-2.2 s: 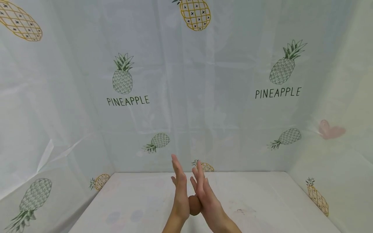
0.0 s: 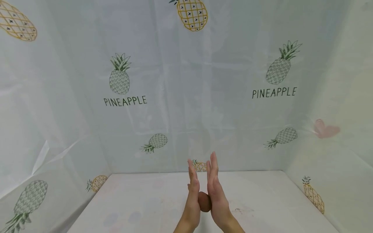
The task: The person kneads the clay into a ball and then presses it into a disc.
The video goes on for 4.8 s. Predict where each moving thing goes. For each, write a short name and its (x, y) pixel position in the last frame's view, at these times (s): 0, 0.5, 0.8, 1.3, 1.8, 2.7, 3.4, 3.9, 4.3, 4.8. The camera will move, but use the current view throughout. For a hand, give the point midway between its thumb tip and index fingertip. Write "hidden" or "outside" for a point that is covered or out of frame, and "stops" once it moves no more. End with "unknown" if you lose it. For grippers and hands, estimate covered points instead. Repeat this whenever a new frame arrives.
brown clay ball: (205, 202) (215, 203) (205, 204) (194, 204) (207, 201) (202, 201) (200, 199) (216, 201) (206, 202) (199, 202)
left hand: (192, 172) (205, 179) (195, 173) (179, 166) (194, 172) (191, 171) (185, 169) (205, 179) (196, 175) (186, 169)
right hand: (216, 166) (228, 159) (209, 166) (199, 171) (216, 165) (205, 168) (209, 168) (227, 160) (210, 166) (204, 170)

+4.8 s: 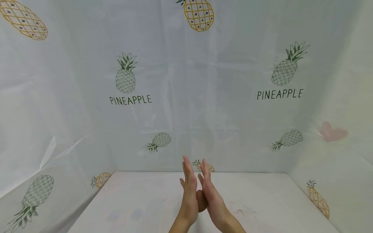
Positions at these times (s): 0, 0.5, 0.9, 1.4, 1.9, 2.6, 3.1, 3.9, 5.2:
brown clay ball: (202, 201) (215, 200) (213, 200) (201, 199) (218, 200) (203, 201) (207, 200) (206, 202) (223, 202)
left hand: (189, 169) (204, 176) (204, 176) (188, 169) (206, 176) (192, 169) (194, 171) (194, 171) (215, 181)
right hand: (207, 170) (233, 161) (224, 163) (214, 166) (235, 160) (213, 166) (223, 164) (213, 166) (237, 158)

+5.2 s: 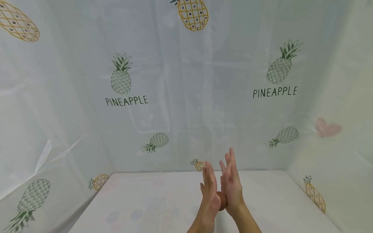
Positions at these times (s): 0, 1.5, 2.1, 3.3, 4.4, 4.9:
brown clay ball: (221, 201) (212, 201) (196, 201) (197, 203) (218, 201) (199, 203)
left hand: (213, 180) (201, 175) (181, 166) (184, 166) (206, 175) (187, 168)
right hand: (235, 156) (223, 161) (208, 167) (205, 168) (233, 157) (205, 167)

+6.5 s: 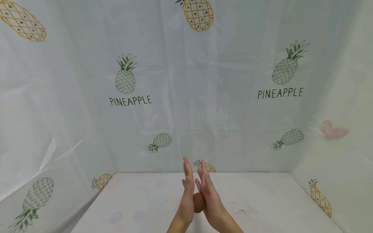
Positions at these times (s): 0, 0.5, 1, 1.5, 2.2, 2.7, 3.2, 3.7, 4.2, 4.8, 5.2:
brown clay ball: (199, 203) (198, 200) (210, 199) (210, 199) (197, 199) (214, 201) (202, 203) (201, 202) (218, 203) (203, 204) (203, 200)
left hand: (187, 168) (186, 167) (200, 173) (199, 173) (181, 166) (201, 174) (189, 169) (190, 168) (209, 177) (191, 169) (189, 170)
right hand: (206, 168) (211, 166) (223, 162) (217, 162) (210, 166) (229, 159) (207, 167) (211, 166) (231, 158) (206, 167) (216, 164)

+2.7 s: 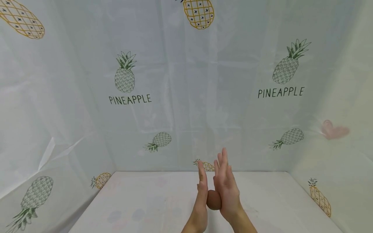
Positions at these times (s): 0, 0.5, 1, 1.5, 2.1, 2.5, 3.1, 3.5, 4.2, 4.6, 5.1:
brown clay ball: (214, 200) (202, 202) (201, 201) (217, 202) (202, 203) (202, 200) (213, 201) (200, 201) (211, 201) (207, 200) (203, 198)
left hand: (201, 173) (189, 168) (190, 168) (209, 176) (191, 168) (189, 169) (202, 175) (188, 167) (201, 172) (199, 169) (198, 168)
right hand: (229, 159) (207, 167) (211, 165) (231, 158) (206, 166) (215, 163) (223, 160) (210, 166) (225, 161) (218, 163) (211, 163)

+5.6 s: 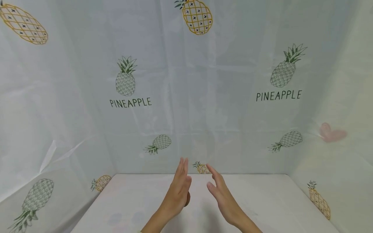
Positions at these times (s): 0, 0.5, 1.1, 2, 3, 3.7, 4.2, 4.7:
left hand: (190, 170) (182, 178) (178, 198) (178, 205) (180, 203) stops
right hand: (209, 175) (215, 194) (225, 205) (228, 217) (233, 219) (237, 218) (238, 219) (240, 217)

